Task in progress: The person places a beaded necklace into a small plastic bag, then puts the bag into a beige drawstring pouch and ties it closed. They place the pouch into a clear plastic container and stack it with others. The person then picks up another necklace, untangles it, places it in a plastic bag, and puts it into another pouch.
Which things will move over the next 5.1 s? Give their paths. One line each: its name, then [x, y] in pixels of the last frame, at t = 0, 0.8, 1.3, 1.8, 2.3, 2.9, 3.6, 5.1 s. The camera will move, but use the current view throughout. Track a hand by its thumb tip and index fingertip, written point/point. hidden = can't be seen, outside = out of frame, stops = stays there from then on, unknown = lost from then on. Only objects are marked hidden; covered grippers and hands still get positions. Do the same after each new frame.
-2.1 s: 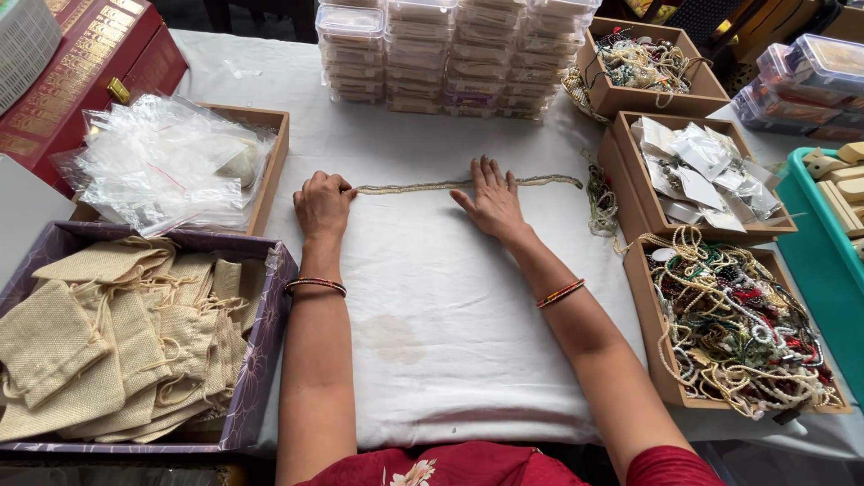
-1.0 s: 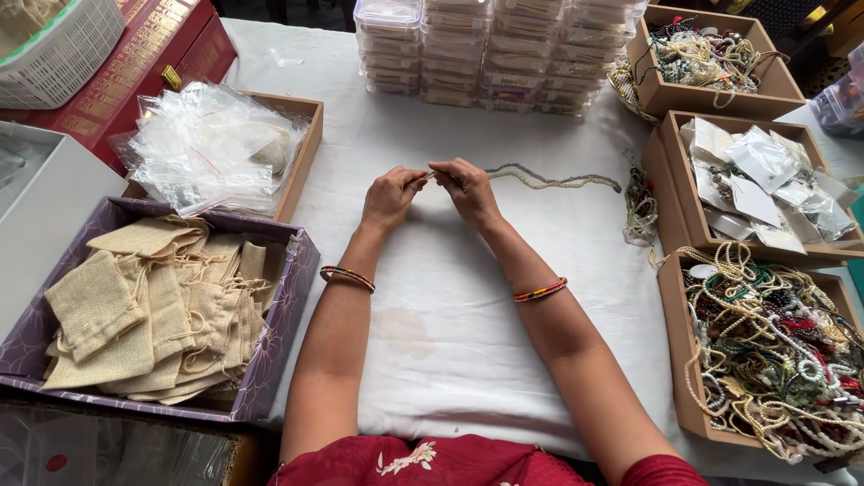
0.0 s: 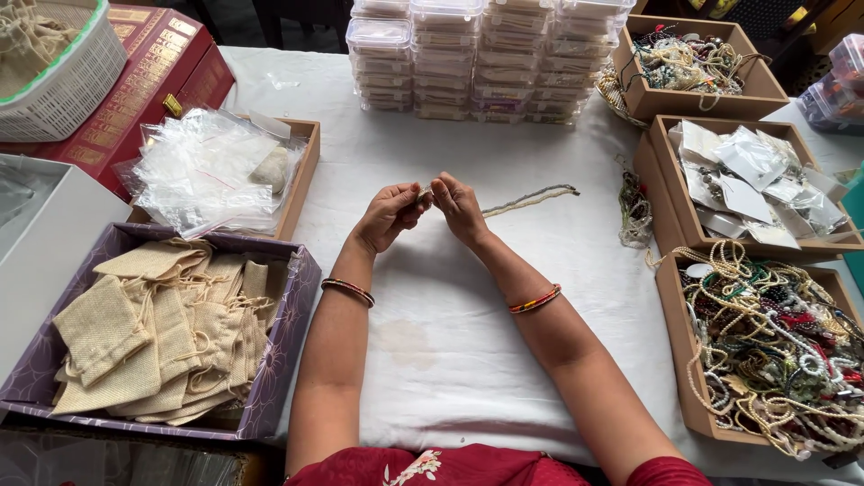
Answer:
beaded necklace: [489, 211] [427, 193] [419, 202] [415, 169] [422, 195] [423, 194] [418, 192] [436, 199]
left hand: [416, 181]/[425, 199] [415, 179]/[428, 192] [411, 177]/[423, 200] [396, 170]/[421, 165] [419, 186]/[427, 197] [427, 199]/[426, 190] [427, 196]/[428, 196] [439, 197]/[433, 206]
right hand: [432, 184]/[432, 195] [431, 183]/[435, 189] [423, 196]/[429, 190] [428, 191]/[425, 181] [423, 196]/[423, 189] [424, 198]/[416, 183] [429, 191]/[416, 180] [443, 177]/[438, 179]

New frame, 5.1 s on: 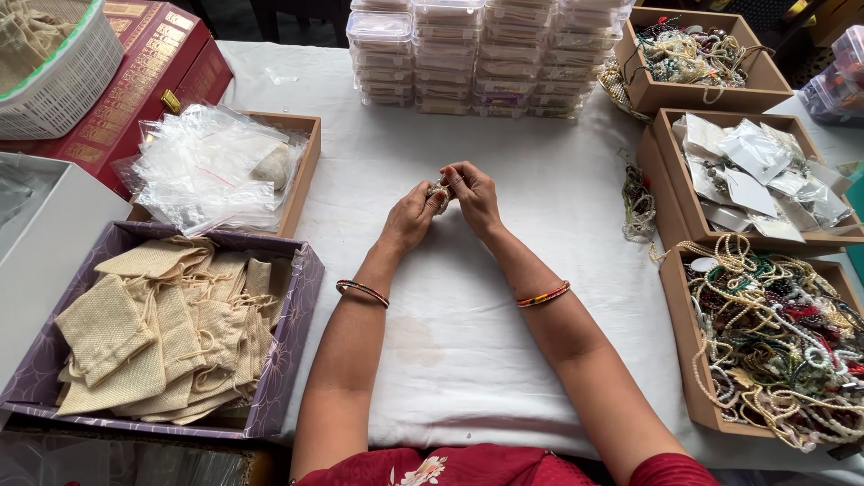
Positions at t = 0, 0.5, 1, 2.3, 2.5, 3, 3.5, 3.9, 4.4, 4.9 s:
beaded necklace: [439, 194] [429, 192] [422, 191] [413, 186] [434, 193] [493, 195] [500, 196] [513, 186] [507, 188] [484, 204]
left hand: [442, 192]/[435, 201] [428, 180]/[426, 192] [423, 179]/[418, 185] [418, 172]/[411, 181] [434, 173]/[423, 182] [402, 126]/[381, 137] [263, 159]/[269, 163] [457, 188]/[451, 157] [483, 203]/[481, 196] [475, 195]/[478, 190]
right hand: [446, 171]/[440, 173] [438, 183]/[434, 182] [432, 187]/[428, 186] [420, 188]/[414, 169] [437, 188]/[427, 176] [497, 188]/[491, 179] [506, 189]/[501, 180] [517, 180]/[517, 168] [513, 182]/[512, 170] [495, 201]/[488, 185]

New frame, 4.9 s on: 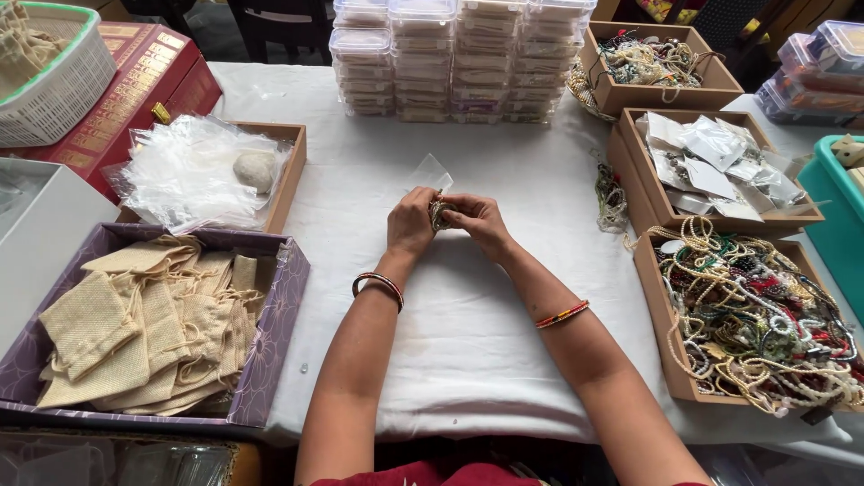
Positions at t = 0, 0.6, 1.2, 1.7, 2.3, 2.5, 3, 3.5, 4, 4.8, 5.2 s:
beaded necklace: [440, 213] [446, 210] [446, 202] [451, 212] [457, 207] [449, 206] [453, 207] [455, 203] [424, 205] [456, 208] [463, 222]
small clear zip bag: [431, 178] [427, 190] [423, 186] [429, 181] [439, 180] [437, 181] [450, 185] [455, 190] [427, 202] [453, 199] [461, 220]
left hand: [431, 205]/[434, 201] [433, 208]/[448, 189] [438, 209]/[445, 188] [443, 211]/[457, 194] [444, 206]/[452, 188] [441, 202]/[447, 185] [440, 205]/[438, 192] [444, 201]/[444, 196] [414, 188]/[415, 196] [427, 201]/[443, 188] [454, 223]/[455, 214]
right hand: [449, 210]/[442, 195] [451, 202]/[455, 194] [455, 194]/[457, 190] [454, 198]/[454, 195] [452, 199]/[458, 198] [451, 197]/[453, 191] [456, 193]/[459, 185] [461, 193]/[467, 179] [448, 201]/[460, 178] [452, 195]/[460, 191] [453, 193]/[467, 164]

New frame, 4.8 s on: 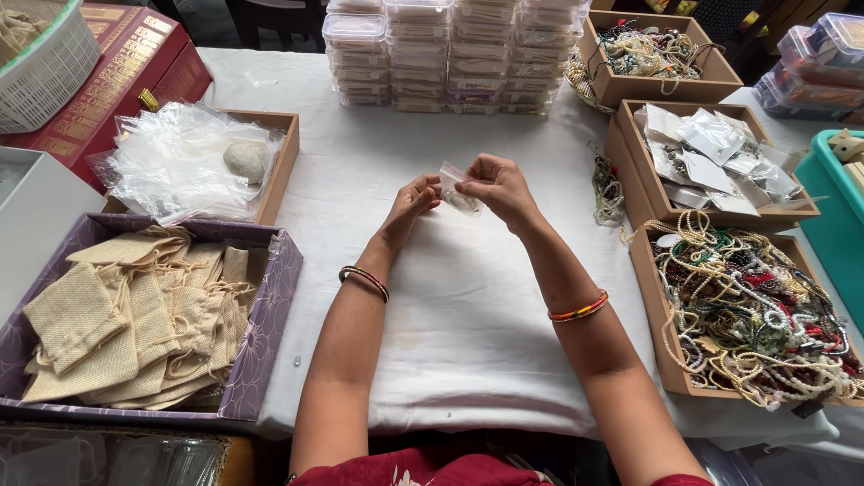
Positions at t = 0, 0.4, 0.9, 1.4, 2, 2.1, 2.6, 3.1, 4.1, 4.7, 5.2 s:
beaded necklace: [462, 200] [468, 214] [465, 188] [446, 200] [449, 210] [450, 211] [446, 209] [444, 208] [451, 200] hidden hidden
small clear zip bag: [459, 190] [467, 213] [465, 180] [456, 181] [450, 194] stops
left hand: [433, 192]/[448, 180] [460, 216]/[460, 206] [454, 201]/[446, 181] [454, 208]/[448, 188] [444, 200]/[445, 188] [445, 199]/[445, 189] [439, 199]/[444, 190] [429, 199]/[438, 190] [449, 199]/[448, 191] [289, 181]/[269, 168] [207, 272]/[162, 256]
right hand: [458, 186]/[466, 183] [459, 184]/[473, 155] [464, 178]/[465, 180] [456, 195]/[453, 194] [458, 195]/[453, 194] [459, 194]/[454, 191] [460, 198]/[454, 190] [448, 225]/[449, 182] [454, 207]/[460, 183] [439, 218]/[444, 196] [442, 214]/[446, 195]

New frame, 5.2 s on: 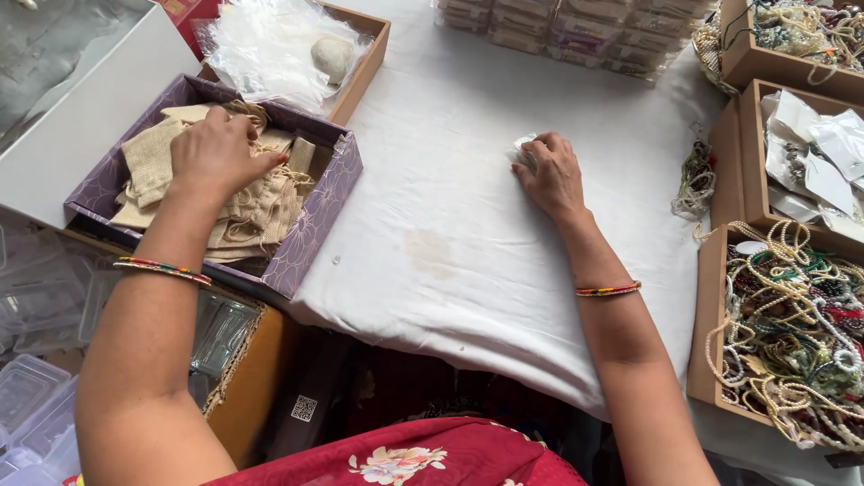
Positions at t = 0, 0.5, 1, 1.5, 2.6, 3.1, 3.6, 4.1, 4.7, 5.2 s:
small clear zip bag: [522, 149] [521, 152] [526, 150] [522, 151] [538, 128] [509, 141] hidden hidden [512, 153] [518, 152]
beige drawstring pouch: hidden [258, 95] outside [487, 115] [484, 107] [505, 119] stops
beige drawstring pouch: hidden [242, 116] [343, 73] [433, 136] [227, 119] stops
left hand: [285, 168]/[251, 143] [237, 83]/[230, 88] [419, 7]/outside [430, 155]/[425, 138] [506, 132]/[497, 127] [513, 150]/[517, 135] [509, 151]/[522, 135] [503, 146]/[518, 133] stops
right hand: [514, 167]/[524, 148] [514, 169]/[522, 148] [517, 167]/[526, 148] [518, 165]/[527, 148] [544, 139]/[544, 132] [512, 158]/[511, 149] [512, 154]/[517, 151] [507, 163]/[510, 144] [509, 161]/[511, 156] [531, 154]/[532, 151]

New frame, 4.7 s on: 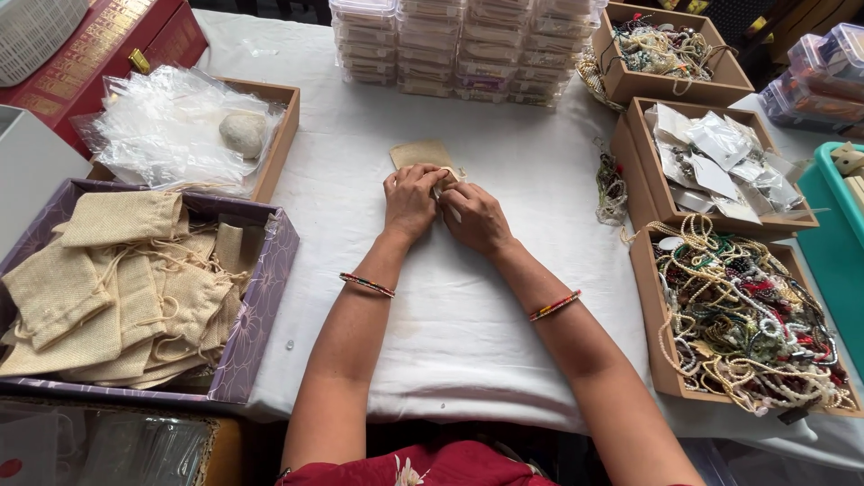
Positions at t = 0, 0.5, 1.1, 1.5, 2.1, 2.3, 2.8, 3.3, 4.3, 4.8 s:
beaded necklace: hidden hidden [486, 249] [443, 196] hidden hidden hidden hidden hidden hidden
small clear zip bag: [443, 193] [448, 191] [481, 239] [446, 205] [441, 207] [442, 215] hidden hidden hidden hidden
right hand: [442, 201]/[443, 197] [461, 191]/[462, 188] [473, 231]/[473, 202] [455, 212]/[453, 207] [448, 208]/[445, 186] [444, 216]/[439, 193] [440, 193]/[435, 186] [430, 205]/[435, 189] [434, 201]/[445, 203] [451, 202]/[446, 165]

